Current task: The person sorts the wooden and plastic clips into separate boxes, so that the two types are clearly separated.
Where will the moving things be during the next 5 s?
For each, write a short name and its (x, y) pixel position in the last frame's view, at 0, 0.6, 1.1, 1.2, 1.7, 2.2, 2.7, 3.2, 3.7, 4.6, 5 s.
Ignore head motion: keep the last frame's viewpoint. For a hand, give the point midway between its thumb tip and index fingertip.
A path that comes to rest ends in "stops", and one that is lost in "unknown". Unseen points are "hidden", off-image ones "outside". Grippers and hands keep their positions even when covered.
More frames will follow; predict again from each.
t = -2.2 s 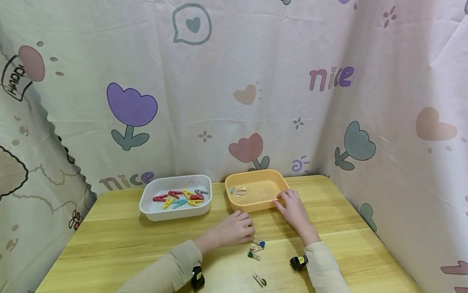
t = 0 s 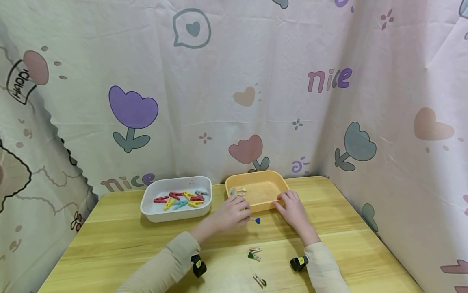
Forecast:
wooden clip with dark blue heart: (255, 220) (249, 205) (246, 195) (247, 193) (248, 185) (250, 179) (249, 175) (249, 176) (251, 180) (250, 196) (250, 196)
left hand: (246, 220) (240, 206) (237, 197) (237, 195) (239, 188) (241, 183) (242, 180) (242, 180) (242, 179) (238, 184) (238, 193)

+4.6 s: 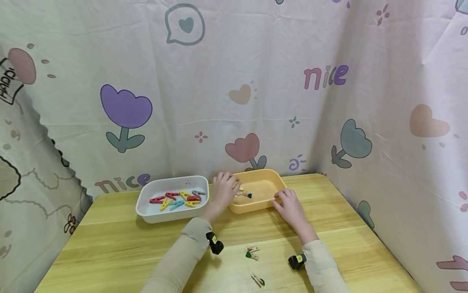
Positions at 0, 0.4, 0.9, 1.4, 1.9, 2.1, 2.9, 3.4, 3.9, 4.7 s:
pale wooden clip: (253, 249) (253, 249) (253, 249) (253, 249) (253, 249) (253, 249) (255, 248) (256, 248) (254, 237) (246, 207)
left hand: (235, 184) (235, 192) (236, 209) (240, 231) (243, 247) (244, 250) (247, 248) (250, 246) (248, 234) (239, 206)

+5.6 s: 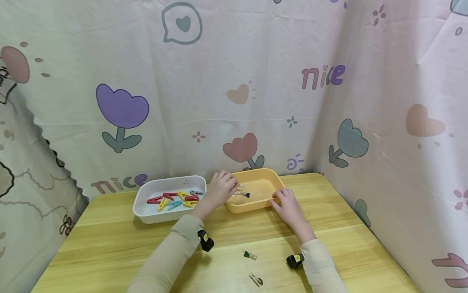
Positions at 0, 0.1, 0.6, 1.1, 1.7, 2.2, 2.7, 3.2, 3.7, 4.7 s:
pale wooden clip: (239, 186) (239, 185) (242, 178) (243, 177) (238, 191) stops
left hand: (233, 185) (233, 184) (235, 179) (235, 177) (235, 178) (233, 183) (236, 192) (237, 206) (239, 226) (242, 254)

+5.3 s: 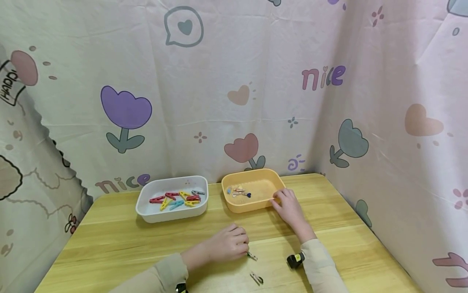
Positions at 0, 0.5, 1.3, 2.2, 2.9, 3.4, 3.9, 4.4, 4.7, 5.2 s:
wooden clip with green heart: (251, 255) (248, 237) (242, 211) (242, 187) (247, 173) (248, 168) (247, 169) (244, 188) stops
left hand: (242, 253) (241, 239) (233, 214) (235, 189) (241, 175) (242, 172) (241, 172) (243, 174) (243, 175) (244, 178)

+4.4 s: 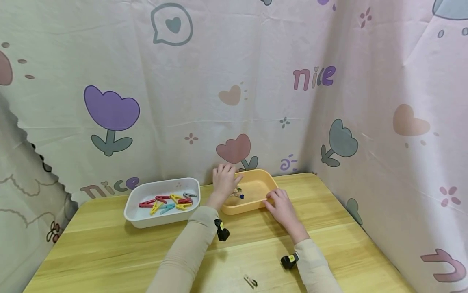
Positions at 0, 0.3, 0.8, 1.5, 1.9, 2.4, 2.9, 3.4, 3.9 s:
left hand: (235, 176) (235, 176) (236, 179) (235, 193) (238, 207) (239, 232) (242, 258) (241, 277) (243, 280)

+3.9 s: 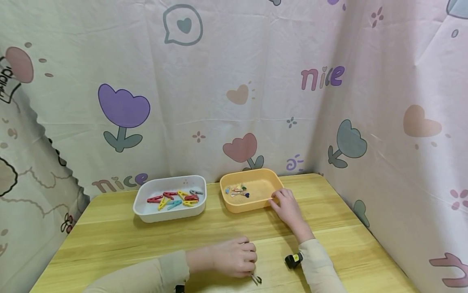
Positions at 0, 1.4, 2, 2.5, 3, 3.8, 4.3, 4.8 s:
wooden clip with dark green decoration: (256, 278) (253, 233) (248, 206) (246, 192) (249, 182) (248, 173) stops
left hand: (247, 276) (244, 232) (239, 208) (238, 196) (241, 186) (242, 178) (242, 179) (244, 181)

